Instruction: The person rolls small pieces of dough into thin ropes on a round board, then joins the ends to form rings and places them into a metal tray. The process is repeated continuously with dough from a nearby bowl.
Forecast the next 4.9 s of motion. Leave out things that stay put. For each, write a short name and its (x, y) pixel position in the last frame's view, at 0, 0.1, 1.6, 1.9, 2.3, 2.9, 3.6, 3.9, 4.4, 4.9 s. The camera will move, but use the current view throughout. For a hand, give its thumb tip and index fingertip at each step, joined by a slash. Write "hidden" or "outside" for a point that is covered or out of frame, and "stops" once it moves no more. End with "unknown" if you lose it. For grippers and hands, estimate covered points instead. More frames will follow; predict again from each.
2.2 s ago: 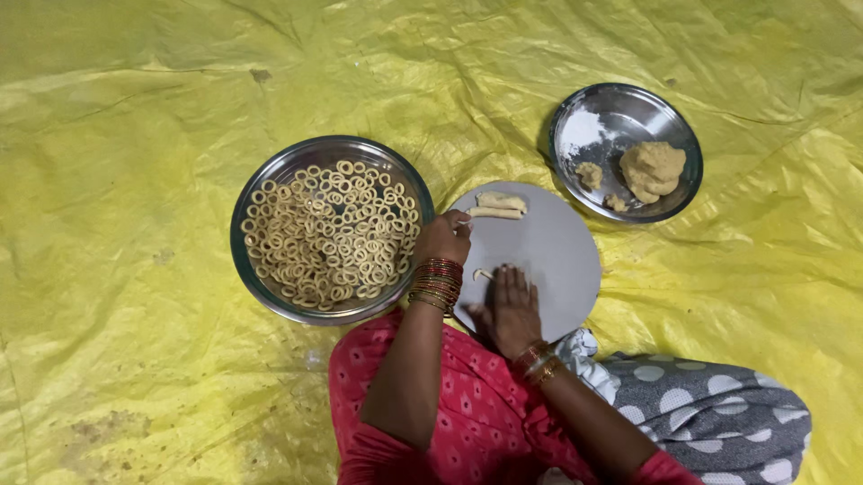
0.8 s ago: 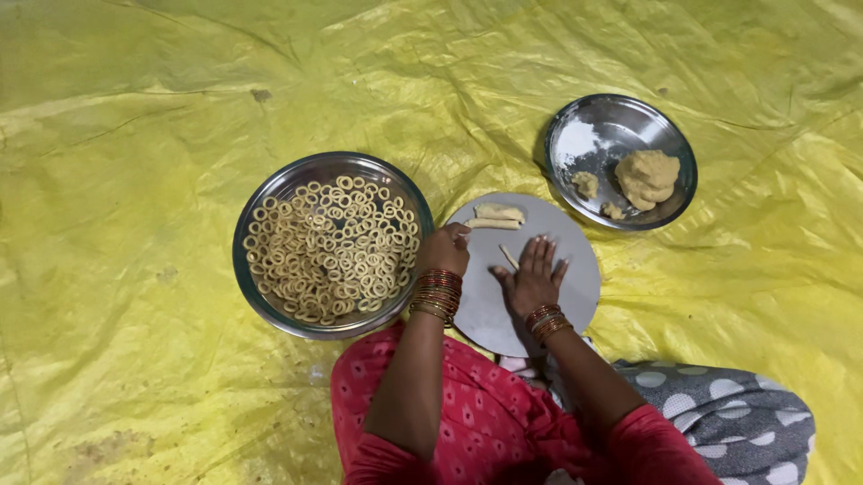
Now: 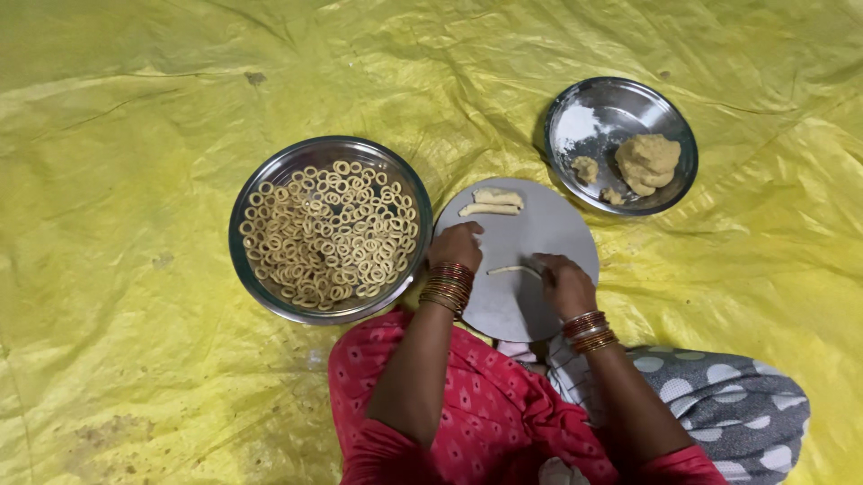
thin dough rope: (514, 268) (520, 270) (518, 237) (518, 269) (511, 243) (511, 241) (517, 244) (519, 273) (525, 257) (514, 239)
left hand: (472, 245)/(482, 232) (473, 244)/(478, 233) (475, 226)/(471, 214) (474, 217)/(466, 209) (476, 219)/(467, 214) (472, 217)/(464, 211) (457, 211)/(453, 202) (458, 210)/(454, 200) (457, 210)/(454, 201) (455, 216)/(454, 207)
right hand: (545, 270)/(538, 255) (555, 271)/(551, 255) (474, 251)/(501, 205) (489, 309)/(516, 263) (479, 256)/(512, 217) (476, 258)/(508, 219) (457, 271)/(471, 223) (464, 324)/(484, 272) (463, 301)/(483, 251) (452, 263)/(465, 216)

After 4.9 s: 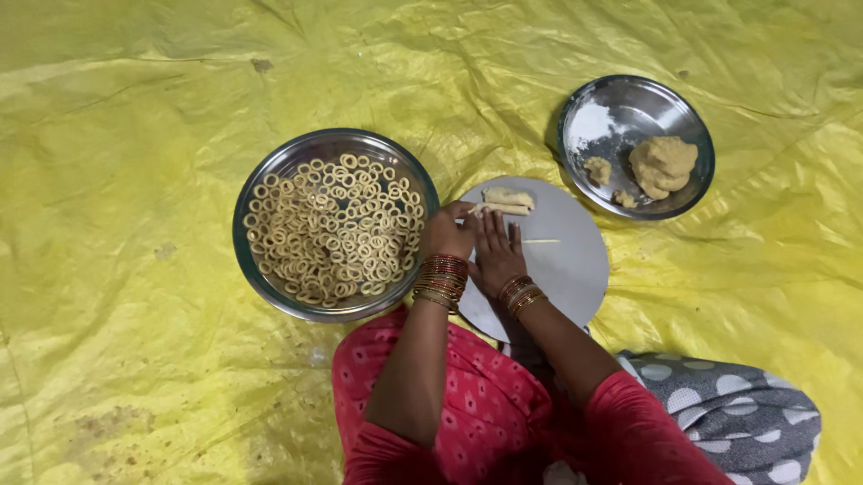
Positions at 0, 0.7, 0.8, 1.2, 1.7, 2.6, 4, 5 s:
thin dough rope: (530, 241) (529, 264) (524, 249) (531, 274) (531, 269) (532, 263) (525, 268) (517, 265)
right hand: (465, 263)/(481, 216) (485, 304)/(506, 252) (476, 279)/(499, 229) (488, 322)/(511, 270) (487, 317)/(511, 265) (471, 302)/(488, 255) (487, 299)/(513, 252) (496, 292)/(528, 249)

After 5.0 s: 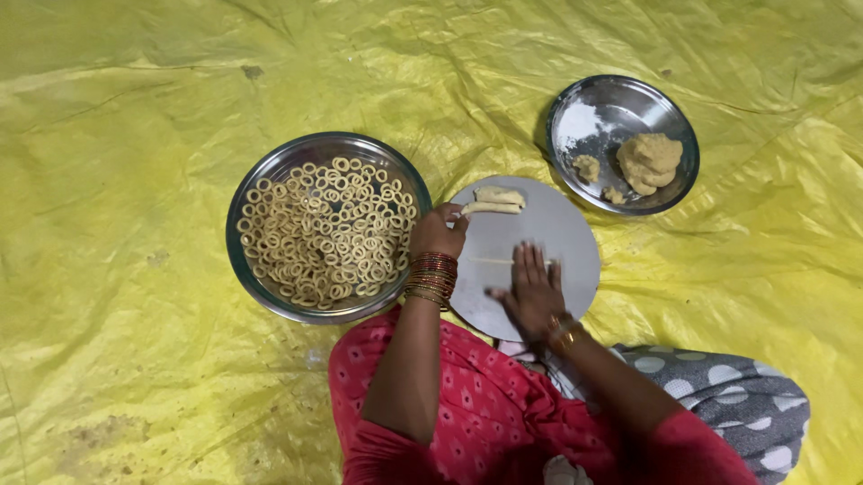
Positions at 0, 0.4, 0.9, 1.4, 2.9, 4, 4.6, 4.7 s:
thin dough rope: (511, 261) (510, 246) (511, 281) (516, 276) (512, 265) (527, 270) (510, 272) (509, 272)
left hand: (467, 217)/(459, 211) (468, 220)/(458, 212) (467, 220)/(458, 213) (466, 218)/(458, 212) (470, 229)/(461, 221) (464, 266)/(469, 258) (474, 256)/(472, 258) (486, 272)/(483, 265)
right hand: (491, 289)/(522, 246) (492, 257)/(523, 217) (507, 322)/(534, 275) (514, 309)/(539, 263) (523, 295)/(547, 250) (584, 253)/(586, 234) (538, 264)/(536, 247) (530, 271)/(529, 251)

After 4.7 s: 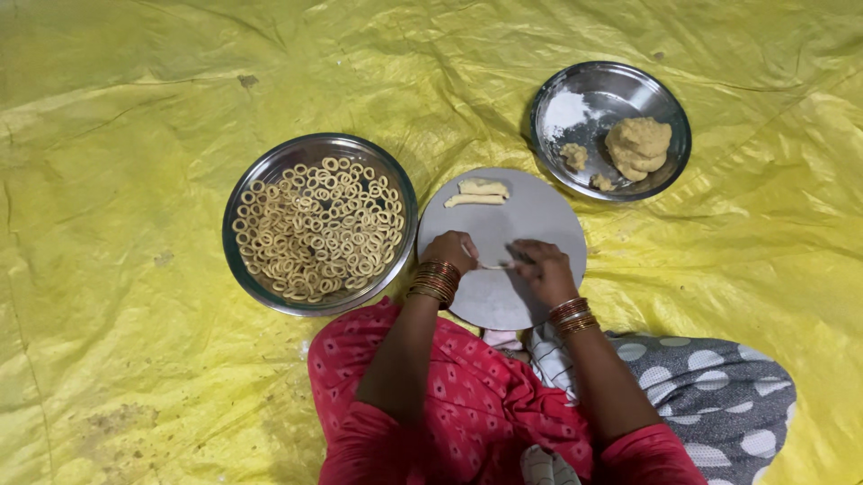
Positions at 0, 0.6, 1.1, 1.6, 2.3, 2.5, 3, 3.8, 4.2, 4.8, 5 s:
thin dough rope: (496, 267) (499, 252) (501, 249) (509, 250) (516, 250) (517, 251) (498, 261) (509, 271) (504, 255) (508, 261) (510, 262)
left hand: (473, 267)/(471, 261) (489, 251)/(492, 236) (498, 248)/(497, 234) (502, 249)/(518, 232) (489, 241)/(483, 212) (493, 247)/(485, 219) (384, 229)/(376, 204) (486, 276)/(486, 269) (503, 253)/(500, 239) (500, 253)/(507, 228) (500, 253)/(514, 232)
right hand: (517, 265)/(516, 246) (507, 263)/(502, 257) (511, 258)/(506, 254) (514, 257)/(504, 254) (524, 248)/(517, 245) (524, 248)/(518, 243) (502, 265)/(499, 256) (519, 278)/(519, 257) (513, 268)/(511, 260) (512, 261)/(501, 258) (513, 261)/(501, 260)

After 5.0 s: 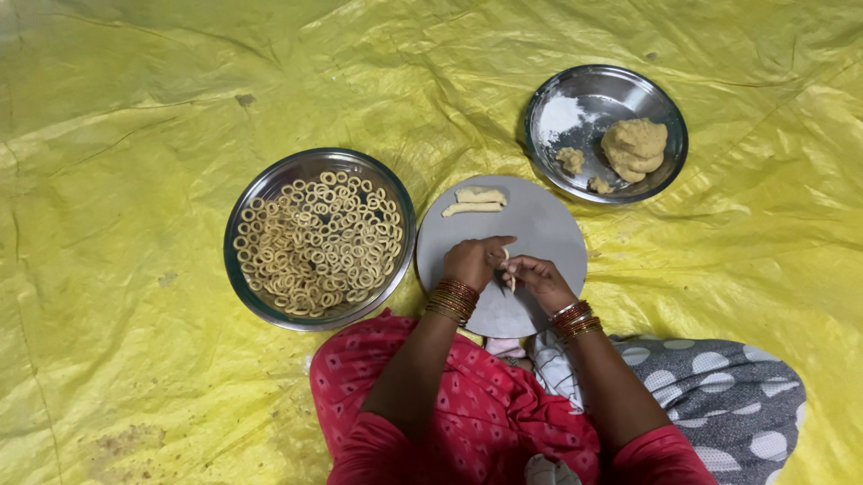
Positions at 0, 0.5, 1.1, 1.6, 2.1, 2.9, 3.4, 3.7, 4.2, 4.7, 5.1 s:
left hand: (498, 259)/(512, 238) (487, 257)/(500, 232) (497, 250)/(496, 228) (491, 245)/(490, 219) (452, 226)/(454, 198) (452, 241)/(456, 224) (500, 272)/(499, 258) (493, 254)/(496, 241) (504, 254)/(509, 242) (503, 256)/(515, 243) (502, 254)/(508, 228)
right hand: (513, 267)/(501, 267) (522, 263)/(509, 261) (529, 255)/(519, 252) (517, 265)/(512, 258) (516, 269)/(511, 260) (516, 261)/(511, 254) (525, 257)/(522, 245) (524, 259)/(518, 252) (516, 260)/(507, 262) (523, 259)/(510, 262) (529, 252)/(517, 255)

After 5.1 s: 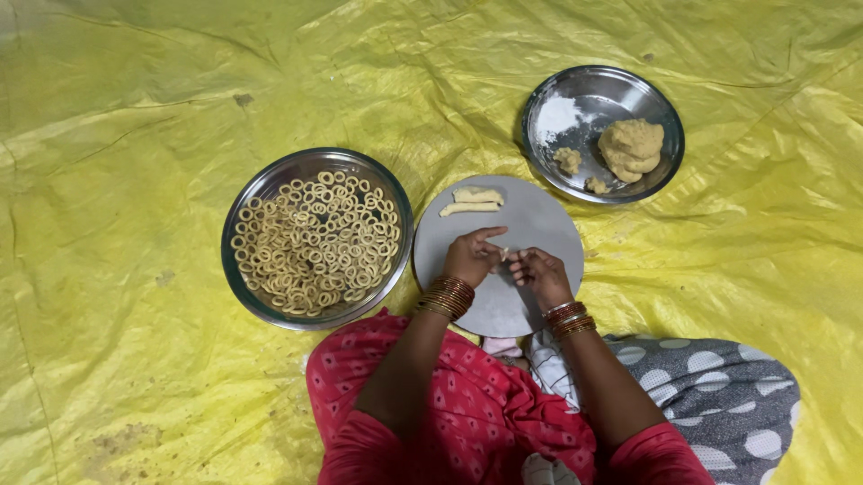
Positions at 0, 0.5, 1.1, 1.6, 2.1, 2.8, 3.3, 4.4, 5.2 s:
long tapered dough strip: (469, 207) (469, 207) (469, 207) (469, 207) (469, 207) (469, 207) (467, 228) (497, 256) (473, 234)
left hand: (499, 255)/(506, 229) (504, 258)/(502, 231) (505, 260)/(503, 237) (497, 251)/(492, 232) (484, 237)/(475, 217) (448, 238)/(433, 237) (461, 234)/(455, 218) (503, 266)/(501, 258) (469, 237)/(462, 230)
right hand: (527, 252)/(514, 256) (519, 260)/(514, 257) (517, 260)/(509, 258) (518, 260)/(512, 253) (519, 256)/(509, 252) (491, 236)/(487, 214) (478, 237)/(471, 219) (517, 266)/(511, 262) (528, 256)/(527, 251)

